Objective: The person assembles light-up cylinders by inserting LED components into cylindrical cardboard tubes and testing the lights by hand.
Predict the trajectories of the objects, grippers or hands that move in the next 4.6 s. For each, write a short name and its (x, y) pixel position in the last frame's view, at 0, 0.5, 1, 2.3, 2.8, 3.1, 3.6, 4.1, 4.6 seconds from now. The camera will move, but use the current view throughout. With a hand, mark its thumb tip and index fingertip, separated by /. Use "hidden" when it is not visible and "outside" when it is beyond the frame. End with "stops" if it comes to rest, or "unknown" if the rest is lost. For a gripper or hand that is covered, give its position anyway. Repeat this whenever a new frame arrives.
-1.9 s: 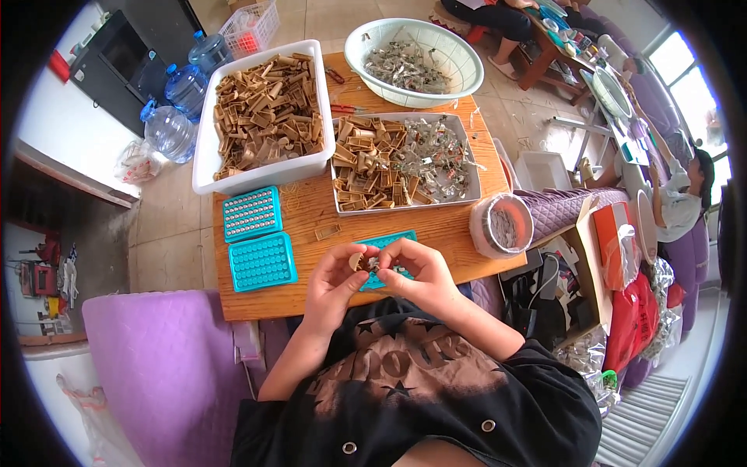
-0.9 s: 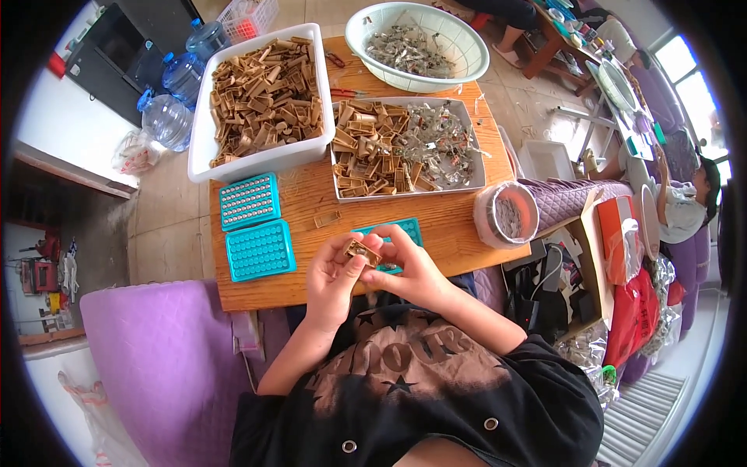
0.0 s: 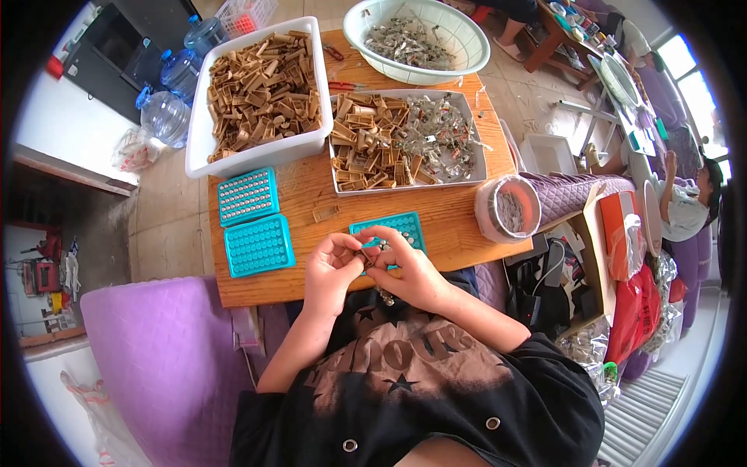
gold cylindrical tube shell: (362, 257) (343, 246) (341, 247) (352, 241) (362, 248) (364, 247) (368, 256) (357, 249) (346, 242)
LED module with wire bundle: (385, 294) (362, 278) (360, 279) (368, 281) (372, 288) (376, 289) (376, 292) (366, 286) (355, 280)
left hand: (359, 257)/(357, 245) (332, 237)/(339, 229) (326, 237)/(339, 230) (348, 239)/(349, 224) (354, 240)/(358, 226) (356, 240)/(361, 227) (358, 244)/(364, 232) (348, 238)/(355, 226) (335, 234)/(341, 219)
right hand: (372, 274)/(367, 234) (392, 243)/(388, 236) (383, 247)/(379, 240) (369, 239)/(368, 229) (368, 243)/(367, 232) (372, 242)/(369, 230) (371, 247)/(368, 236) (373, 250)/(358, 235) (377, 252)/(376, 241)

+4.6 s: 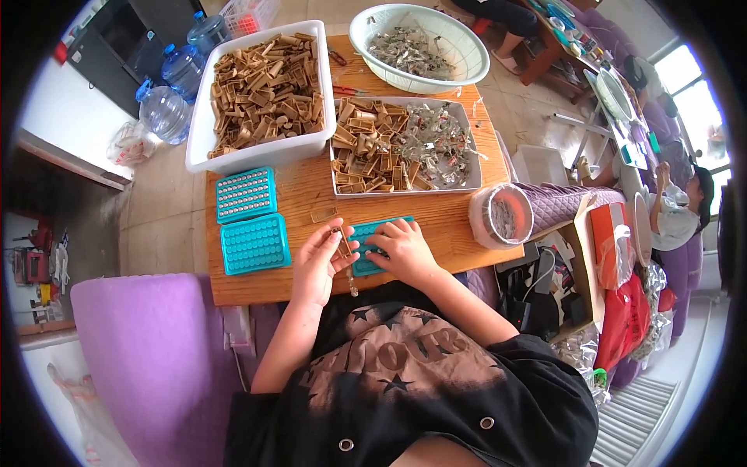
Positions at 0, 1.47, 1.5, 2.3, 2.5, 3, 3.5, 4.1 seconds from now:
gold cylindrical tube shell: (343, 244) (362, 244) (362, 246) (356, 252) (354, 249) (345, 240) (321, 244) (306, 243)
LED module with wire bundle: (351, 281) (382, 287) (383, 289) (375, 281) (372, 280) (362, 268) (347, 269) (331, 267)
left hand: (333, 235)/(339, 221) (363, 250)/(363, 229) (362, 250)/(363, 229) (347, 253)/(348, 234) (346, 250)/(347, 232) (336, 243)/(337, 227) (307, 245)/(308, 228) (291, 245)/(291, 225)
right hand: (373, 256)/(373, 245) (367, 240)/(363, 227) (368, 240)/(362, 226) (359, 242)/(348, 232) (358, 238)/(348, 228) (354, 252)/(350, 233) (342, 246)/(339, 233) (326, 235)/(322, 224)

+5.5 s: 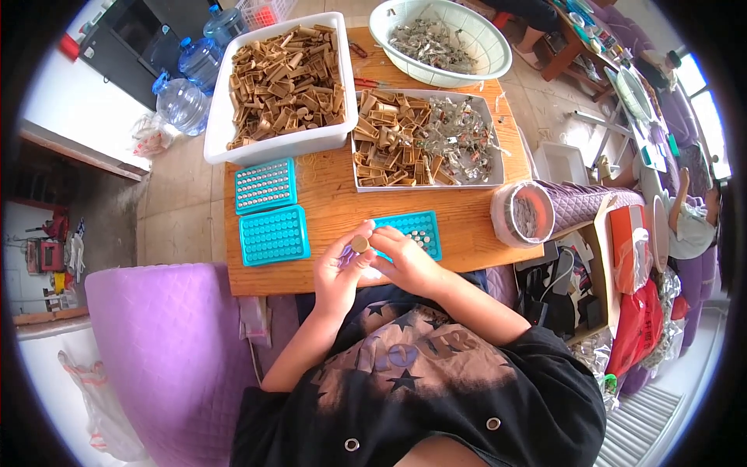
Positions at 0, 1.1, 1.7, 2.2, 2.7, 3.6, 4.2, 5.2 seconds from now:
gold cylindrical tube shell: (360, 245) (382, 246) (382, 261) (363, 257) (361, 251) (396, 253) (453, 251) hidden
LED module with wire bundle: (365, 274) (416, 262) (400, 272) (367, 295) (382, 295) (391, 309) (421, 288) hidden
gold curved tube cover: (363, 251) (383, 243) (384, 261) (371, 254) (368, 250) (400, 252) (469, 246) hidden
left hand: (368, 252)/(364, 229) (382, 258)/(378, 234) (386, 265)/(383, 241) (380, 268)/(373, 262) (362, 248)/(373, 254) (394, 263)/(410, 255) (416, 262)/(438, 255) (404, 208)/(410, 200)
right hand: (366, 265)/(361, 241) (394, 260)/(391, 236) (380, 266)/(370, 241) (522, 196)/(523, 188) (514, 209)/(514, 198) (410, 260)/(416, 254) (466, 256)/(461, 236) (525, 188)/(522, 182)

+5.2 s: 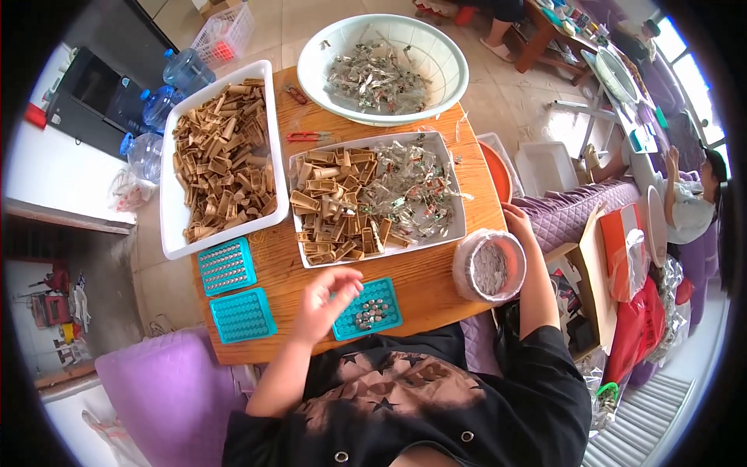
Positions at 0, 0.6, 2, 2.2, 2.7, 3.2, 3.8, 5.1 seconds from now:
gold cylindrical tube shell: hidden hidden (327, 310) (317, 311) (325, 304) (335, 296) (334, 313) (330, 319)
LED module with wire bundle: hidden hidden hidden (353, 170) (352, 280) (355, 324) (346, 318) (337, 350)
left hand: (353, 288)/(360, 276) (367, 317)/(369, 310) (330, 309)/(340, 299) (321, 311)/(331, 302) (352, 279)/(368, 277) (333, 293)/(340, 288) (336, 312)/(347, 308) (337, 331)/(330, 303)
right hand: (504, 209)/(500, 201) (336, 194)/(339, 186) (344, 201)/(351, 191) (355, 182)/(358, 174) (359, 324)/(352, 317) (375, 334)/(365, 328) (349, 320)/(347, 310) (343, 328)/(342, 323)

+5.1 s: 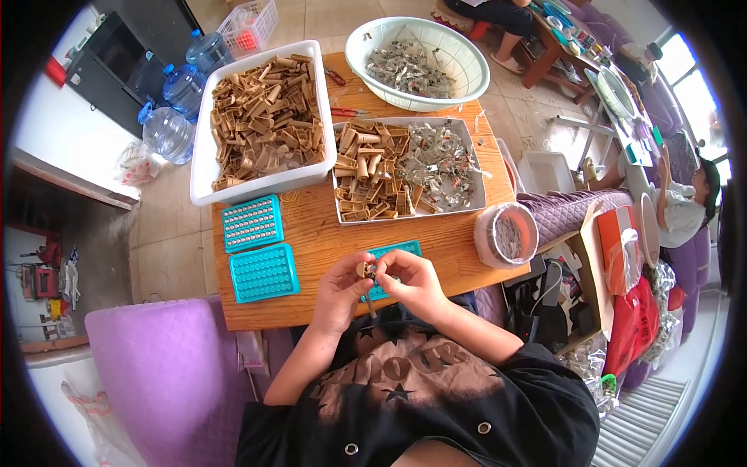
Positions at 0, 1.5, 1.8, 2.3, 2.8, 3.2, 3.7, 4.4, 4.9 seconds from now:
gold cylindrical tube shell: (365, 270) (361, 277) (359, 279) (374, 281) (363, 278) (358, 278) (357, 278) stops
LED module with wire bundle: (370, 302) (369, 288) (367, 285) (380, 311) (374, 305) (367, 306) stops
left hand: (371, 282)/(365, 255) (360, 280)/(351, 270) (358, 270)/(357, 254) (370, 276)/(375, 262) (353, 271)/(359, 257) (348, 269)/(353, 256) stops
right hand: (379, 276)/(377, 273) (370, 294)/(362, 264) (373, 288)/(366, 269) (389, 267)/(386, 259) (398, 268)/(395, 259) (392, 273)/(392, 265) (394, 269)/(395, 263) (391, 268)/(389, 261) (388, 270)/(389, 262)

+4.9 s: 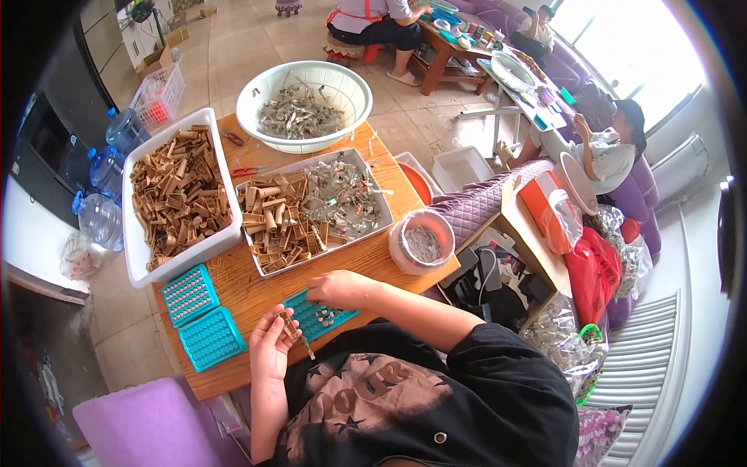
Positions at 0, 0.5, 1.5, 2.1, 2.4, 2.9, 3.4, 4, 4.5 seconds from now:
gold cylindrical tube shell: (290, 325) (290, 326) (299, 325) (280, 327) (283, 323) (286, 322) (284, 331) (301, 323) (305, 323)
right hand: (321, 307)/(319, 299) (318, 302)/(315, 296) (303, 323)/(295, 312) (328, 313)/(325, 302) (333, 313)/(330, 302) (333, 306)/(331, 299) (325, 303)/(320, 297) (307, 321)/(303, 313) (312, 320)/(309, 312)

